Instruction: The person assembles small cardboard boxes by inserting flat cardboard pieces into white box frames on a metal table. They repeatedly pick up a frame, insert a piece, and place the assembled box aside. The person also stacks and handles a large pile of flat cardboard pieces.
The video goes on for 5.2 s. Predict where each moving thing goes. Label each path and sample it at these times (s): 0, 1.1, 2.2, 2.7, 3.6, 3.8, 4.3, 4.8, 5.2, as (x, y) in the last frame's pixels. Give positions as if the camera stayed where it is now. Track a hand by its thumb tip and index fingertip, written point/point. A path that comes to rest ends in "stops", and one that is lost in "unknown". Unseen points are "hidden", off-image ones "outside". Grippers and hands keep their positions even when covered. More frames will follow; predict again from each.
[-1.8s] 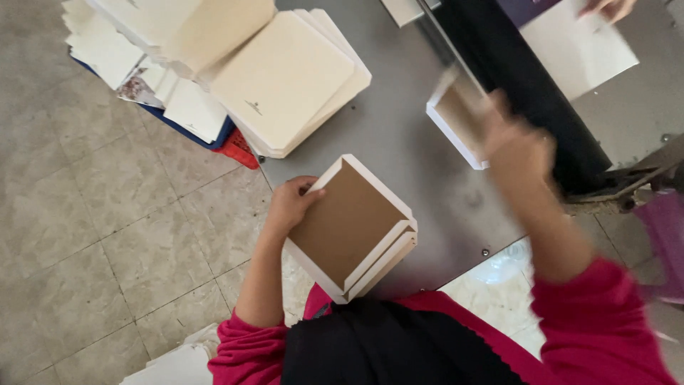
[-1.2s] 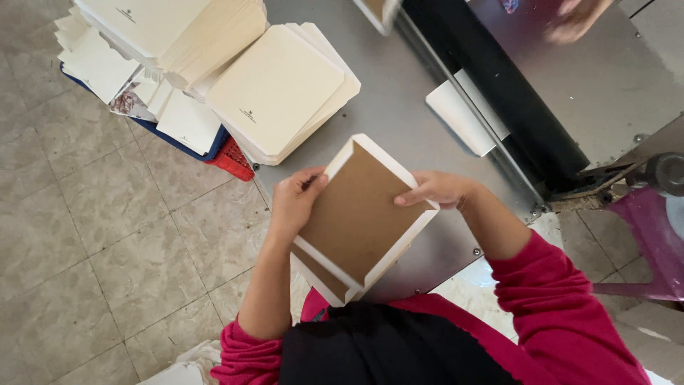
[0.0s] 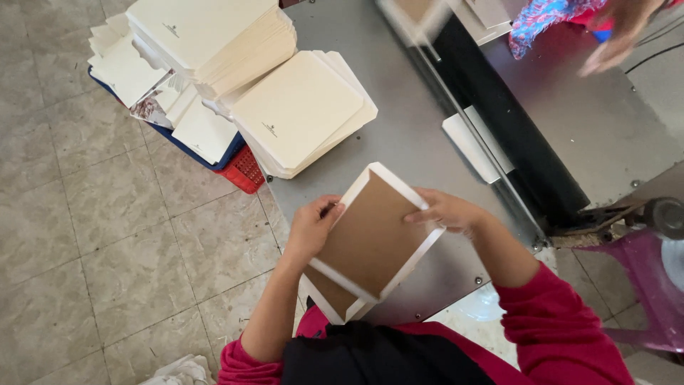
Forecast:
white-edged cardboard panel: (374, 232) (474, 147) hidden hidden hidden hidden hidden hidden hidden
white-edged cardboard panel: (337, 291) (377, 232) (469, 151) hidden hidden hidden hidden hidden hidden
white-edged cardboard panel: hidden (337, 290) (363, 229) (481, 126) (500, 147) (500, 147) hidden hidden hidden
white-edged cardboard panel: hidden hidden (312, 272) (339, 233) (423, 190) (510, 126) (481, 141) (551, 106) (551, 106)
white-edged cardboard panel: hidden hidden hidden (380, 253) (380, 253) (367, 247) (348, 227) (465, 164) (450, 164)
white-edged cardboard panel: hidden hidden hidden hidden hidden hidden (383, 270) (354, 254) (345, 240)
left hand: (342, 207)/(343, 201) (349, 207)/(349, 198) (339, 200)/(335, 194) (330, 204)/(313, 177) (349, 196)/(347, 184) (336, 218)/(328, 215) (305, 198)/(304, 197) (340, 220)/(324, 205) (329, 213)/(325, 207)
right hand: (400, 223)/(384, 198) (411, 222)/(398, 212) (387, 227)/(371, 189) (524, 128)/(521, 109) (438, 185)/(437, 169) (545, 139)/(544, 124) (450, 174)/(460, 163) (501, 157)/(503, 138) (457, 201)/(440, 181)

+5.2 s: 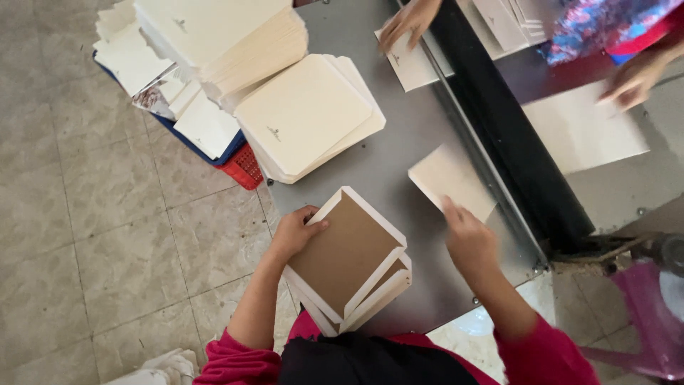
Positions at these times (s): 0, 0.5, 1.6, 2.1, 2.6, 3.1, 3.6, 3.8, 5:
white-edged cardboard panel: (454, 184) (484, 167) hidden hidden hidden hidden hidden hidden hidden
white-edged cardboard panel: (342, 251) (379, 238) hidden hidden hidden hidden hidden hidden hidden
white-edged cardboard panel: hidden (329, 300) (453, 182) (490, 164) (490, 164) hidden hidden hidden hidden
white-edged cardboard panel: hidden hidden (336, 245) (384, 257) (470, 179) (490, 176) (490, 176) (490, 176) hidden
white-edged cardboard panel: hidden hidden (378, 285) (378, 285) (347, 265) (365, 248) (511, 149) (482, 157) (573, 129)
white-edged cardboard panel: hidden hidden hidden hidden hidden (331, 306) (349, 262) (345, 258) (470, 164)
left hand: (327, 224)/(324, 217) (352, 204)/(357, 198) (306, 212)/(305, 209) (352, 217)/(352, 212) (333, 232)/(320, 226) (338, 218)/(337, 213) (327, 241)/(321, 230) (321, 234)/(316, 228) (325, 225)/(321, 221)
right hand: (459, 221)/(443, 198) (410, 233)/(399, 211) (432, 215)/(427, 193) (408, 235)/(403, 212) (481, 222)/(485, 210) (399, 231)/(399, 200) (544, 152)/(555, 137) (503, 177)/(513, 152) (464, 199)/(460, 177)

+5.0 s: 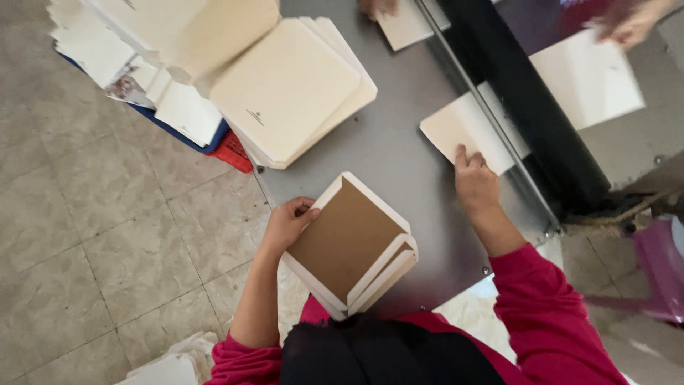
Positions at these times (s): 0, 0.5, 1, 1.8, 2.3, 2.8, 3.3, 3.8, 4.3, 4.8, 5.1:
white-edged cardboard panel: (472, 130) (494, 128) (494, 128) hidden hidden hidden hidden hidden hidden hidden hidden
white-edged cardboard panel: (344, 237) (375, 278) (484, 139) (584, 116) (584, 116) hidden hidden hidden hidden hidden hidden
white-edged cardboard panel: hidden (330, 286) (346, 241) (454, 156) (478, 135) (488, 118) (488, 118) hidden hidden hidden hidden
white-edged cardboard panel: hidden hidden hidden (338, 243) (339, 237) (439, 161) (486, 143) (495, 115) hidden hidden hidden
white-edged cardboard panel: hidden hidden hidden hidden hidden (355, 254) (349, 233) (449, 162) (466, 135) (495, 127) (495, 127)
white-edged cardboard panel: hidden hidden hidden hidden hidden hidden (388, 269) (359, 251) (345, 235) (431, 175) (474, 132)
left hand: (322, 211)/(317, 207) (352, 214)/(349, 208) (320, 215)/(313, 211) (333, 216)/(318, 196) (314, 217)/(307, 203) (340, 217)/(329, 195) (316, 208)/(313, 198) (349, 217)/(335, 191) (322, 212)/(318, 201) (352, 210)/(340, 190) (336, 223)/(327, 215)
right hand: (467, 169)/(462, 146) (419, 220)/(412, 201) (493, 169)/(485, 139) (495, 160)/(501, 148) (472, 174)/(471, 152) (480, 160)/(485, 147) (481, 184)/(473, 160) (494, 167)/(486, 146) (463, 161)/(454, 140) (460, 172)/(459, 167) (514, 162)/(508, 137)

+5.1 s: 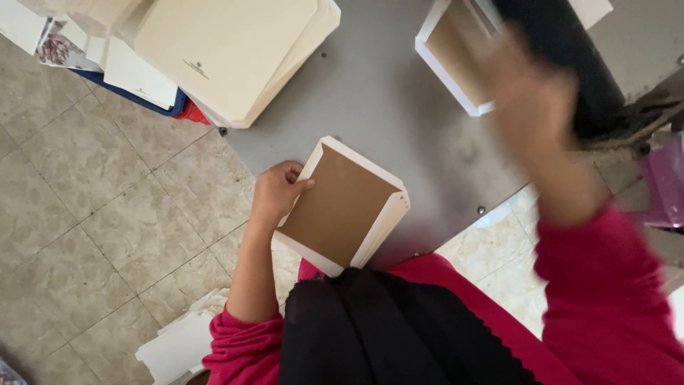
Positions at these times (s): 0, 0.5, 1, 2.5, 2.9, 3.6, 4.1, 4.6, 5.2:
white-edged cardboard panel: (462, 56) (479, 53) (479, 53) hidden hidden hidden hidden hidden hidden
white-edged cardboard panel: (340, 205) (359, 185) (469, 55) hidden hidden hidden hidden hidden hidden
white-edged cardboard panel: hidden (325, 253) (342, 204) (481, 53) (481, 53) hidden hidden hidden hidden
white-edged cardboard panel: hidden hidden hidden (337, 198) (459, 59) (482, 56) (482, 56) hidden hidden
white-edged cardboard panel: hidden hidden hidden (377, 236) (359, 220) (361, 222) (493, 35) (452, 63) outside
stack of cream panels: (235, 45) (235, 45) (235, 45) (235, 45) (235, 45) (235, 45) (235, 45) (235, 45) (210, 36)
left hand: (313, 184)/(304, 176) (324, 162)/(321, 148) (314, 185)/(305, 171) (303, 164)/(297, 152) (347, 196)/(320, 159) (334, 179)/(331, 164) (327, 174)/(326, 154) (228, 135)/(205, 128) (143, 60)/(151, 80)
right hand: (509, 89)/(502, 57) (408, 128)/(406, 112) (520, 54)/(512, 45) (403, 123)/(396, 95) (495, 52)/(498, 28) (398, 148)/(402, 110) (554, 17)/outside (446, 108)/(462, 86) outside

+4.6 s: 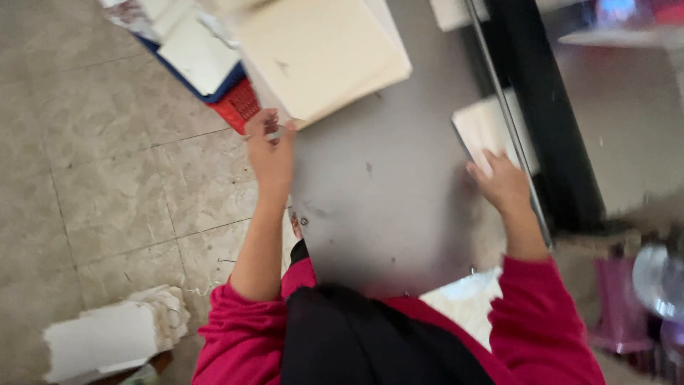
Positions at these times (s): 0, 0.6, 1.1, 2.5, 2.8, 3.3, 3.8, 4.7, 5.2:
white-edged cardboard panel: (486, 130) (558, 95) hidden hidden hidden hidden hidden hidden hidden
stack of cream panels: (321, 53) (316, 45) (311, 127) (363, 213) (358, 216) (345, 252) (353, 257) (363, 283) (381, 264)
cream panel with logo: hidden hidden (301, 58) (301, 58) (301, 58) (301, 58) (297, 76) hidden hidden
left hand: (292, 124)/(274, 112) (256, 39)/(237, 59) (262, 114)/(232, 91) (323, 265)/(291, 191) (319, 269)/(288, 199) (274, 188)/(279, 167) (262, 99)/(251, 86) (308, 382)/(296, 279) (340, 323)/(284, 243)
right hand: (469, 165)/(484, 153) (358, 26)/(366, 37) (337, 136)/(357, 121) (469, 209)/(462, 179) (372, 163)/(371, 107) (368, 288)/(344, 227) (367, 288)/(347, 238) (372, 325)/(356, 270) (471, 257)/(449, 207)

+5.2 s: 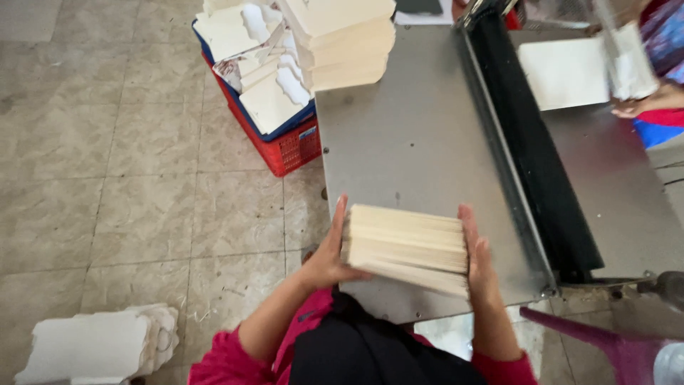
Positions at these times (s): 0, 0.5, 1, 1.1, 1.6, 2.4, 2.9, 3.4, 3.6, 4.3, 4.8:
stack of cream panels: (406, 248) (406, 226) (408, 227) (406, 225) (406, 224) (407, 226) (406, 230) (402, 231) (383, 192) stops
left hand: (370, 279)/(340, 201) (373, 261)/(344, 194) (364, 255)/(353, 201) (353, 241)/(354, 199) (359, 231)/(353, 196) (365, 259)/(370, 252) (365, 265)/(369, 254) (372, 266)/(356, 216) (347, 258)/(364, 240) (538, 295)/(539, 300) (430, 254)/(426, 257)
right hand: (484, 241)/(467, 209) (416, 281)/(430, 226) (401, 266)/(402, 244) (402, 266)/(400, 250) (399, 285)/(392, 277) (409, 266)/(412, 268) (408, 281)/(406, 208) (420, 253)/(395, 212) (392, 258)/(387, 233) unknown

